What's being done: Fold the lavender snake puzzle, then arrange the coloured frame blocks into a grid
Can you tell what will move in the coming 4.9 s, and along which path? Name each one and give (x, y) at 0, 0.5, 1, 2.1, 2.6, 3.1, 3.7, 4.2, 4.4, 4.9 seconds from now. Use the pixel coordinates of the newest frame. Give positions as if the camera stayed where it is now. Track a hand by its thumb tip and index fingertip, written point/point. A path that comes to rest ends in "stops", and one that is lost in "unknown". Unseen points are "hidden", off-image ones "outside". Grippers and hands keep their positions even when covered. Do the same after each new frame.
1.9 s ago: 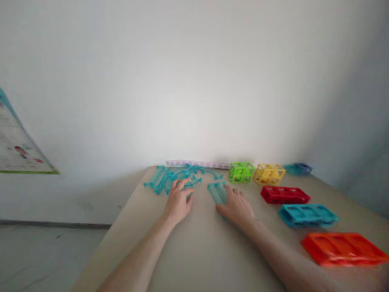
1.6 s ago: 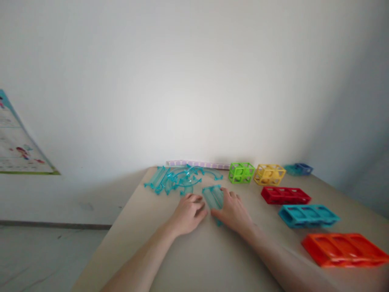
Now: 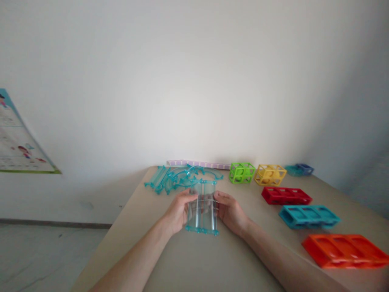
clear teal straight tube: (203, 208) (202, 210) (204, 212) (199, 226) (200, 225) (216, 201) (237, 193) (240, 191) stops
left hand: (199, 197)/(198, 194) (198, 194)/(193, 197) (197, 193)/(196, 197) (201, 195)/(205, 194) (201, 194)/(200, 195) (204, 202)/(202, 193) (202, 208)/(206, 202) (173, 189)/(177, 183) (164, 186)/(165, 178) (163, 185)/(161, 181)
right hand: (213, 195)/(213, 201) (212, 199)/(212, 204) (209, 199)/(217, 208) (203, 213)/(208, 221) (202, 209)/(206, 213) (218, 201)/(210, 191) (240, 200)/(224, 185) (225, 201)/(209, 190) (218, 206)/(200, 197) (212, 209)/(196, 206)

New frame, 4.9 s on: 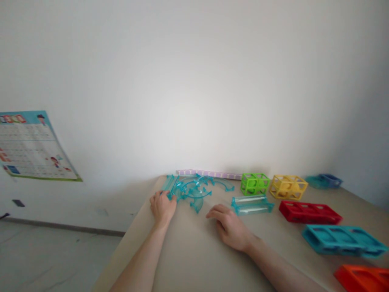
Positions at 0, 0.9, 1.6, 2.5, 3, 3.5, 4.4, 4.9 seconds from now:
clear teal straight tube: (169, 185) (173, 171) (213, 211) (215, 217) (218, 213) (221, 211) (249, 236) (255, 237)
left hand: (172, 195)/(170, 192) (159, 182)/(162, 185) (208, 217)/(208, 218) (218, 227)/(213, 227) (217, 224)/(212, 225) (219, 230)/(220, 223) (200, 233)/(212, 228) (199, 233)/(212, 227)
right hand: (222, 225)/(206, 220) (212, 219)/(208, 203) (220, 204)/(219, 215) (218, 200)/(218, 217) (220, 196)/(220, 214) unknown

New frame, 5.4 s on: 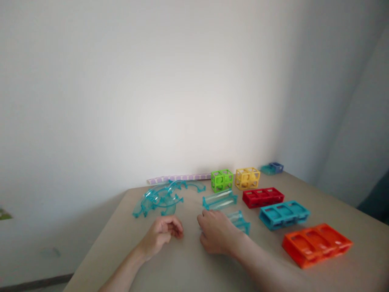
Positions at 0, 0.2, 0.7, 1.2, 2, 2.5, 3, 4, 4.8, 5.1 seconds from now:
clear teal curved tube: (169, 209) (169, 209) (169, 209) (169, 209) (169, 209) (169, 209) (167, 214) (170, 215) (172, 217) (173, 220)
left hand: (168, 243)/(180, 234) (168, 243)/(180, 234) (168, 243)/(181, 233) (168, 244)/(181, 234) (160, 212)/(163, 205) (164, 211)/(164, 210) unknown
right hand: (204, 234)/(203, 228) (202, 229)/(203, 224) (209, 205)/(211, 199) (208, 203)/(212, 191) (179, 238)/(168, 227) (180, 235)/(171, 208) (172, 244)/(162, 226) (188, 229)/(172, 221) (172, 228)/(178, 227) (177, 219)/(173, 232)

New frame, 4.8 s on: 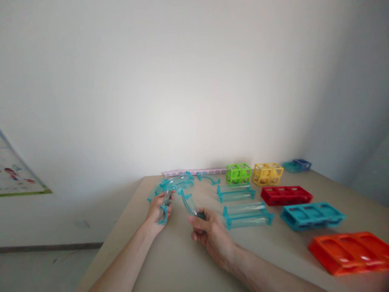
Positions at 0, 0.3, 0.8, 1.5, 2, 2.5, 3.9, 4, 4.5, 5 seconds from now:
clear teal curved tube: (190, 206) (191, 209) (190, 207) (193, 216) (191, 224) (187, 229) (191, 220) (192, 215) (198, 212) (199, 204)
left hand: (172, 195)/(173, 193) (173, 195)/(177, 190) (183, 202)/(183, 188) (178, 190)/(180, 189) (179, 193)/(182, 194) (184, 204)/(192, 196) (188, 202)/(188, 204) (186, 199)/(185, 202) (189, 203)/(192, 199) (184, 199)/(188, 199)
right hand: (190, 217)/(195, 216) (195, 209)/(190, 220) (190, 215)/(187, 218) (192, 209)/(193, 197) (192, 211)/(187, 222) (194, 206)/(189, 227) (199, 206)/(201, 233) (196, 210)/(199, 232) (200, 211)/(205, 225) (195, 222)/(190, 216)

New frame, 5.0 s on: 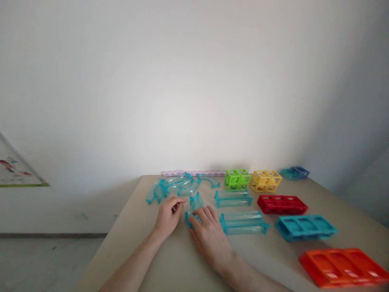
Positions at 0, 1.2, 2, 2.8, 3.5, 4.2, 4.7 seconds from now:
clear teal curved tube: hidden (168, 188) (165, 188) (165, 191) (166, 212) (175, 229) (175, 230)
clear teal curved half-tube: (208, 180) hidden (190, 173) (204, 165) (184, 226) (181, 231) (180, 231)
left hand: (182, 204)/(186, 203) (171, 199)/(176, 196) (175, 195)/(164, 180) (168, 190)/(170, 192) (173, 201)/(172, 207) (177, 210)/(176, 215) (179, 215)/(177, 216)

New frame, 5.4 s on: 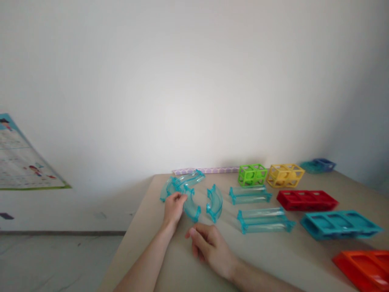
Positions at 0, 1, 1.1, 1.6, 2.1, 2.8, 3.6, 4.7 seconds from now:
clear teal curved tube: (215, 203) (220, 195) stops
clear teal curved tube: (168, 190) (168, 190) (168, 190) (171, 186) (170, 185) (171, 186) (214, 202) (192, 196)
left hand: (187, 194)/(183, 203) (190, 200)/(192, 200) (190, 197)/(190, 197) (181, 191)/(178, 185) (174, 185)/(173, 188) (176, 189)/(175, 187) (207, 219)/(202, 202) (189, 194)/(187, 194)
right hand: (190, 228)/(187, 243) (223, 214)/(211, 202) (223, 214)/(211, 201) (205, 223)/(194, 217) (205, 222)/(196, 220) (204, 223)/(195, 221) (219, 215)/(226, 194) (217, 216)/(214, 195)

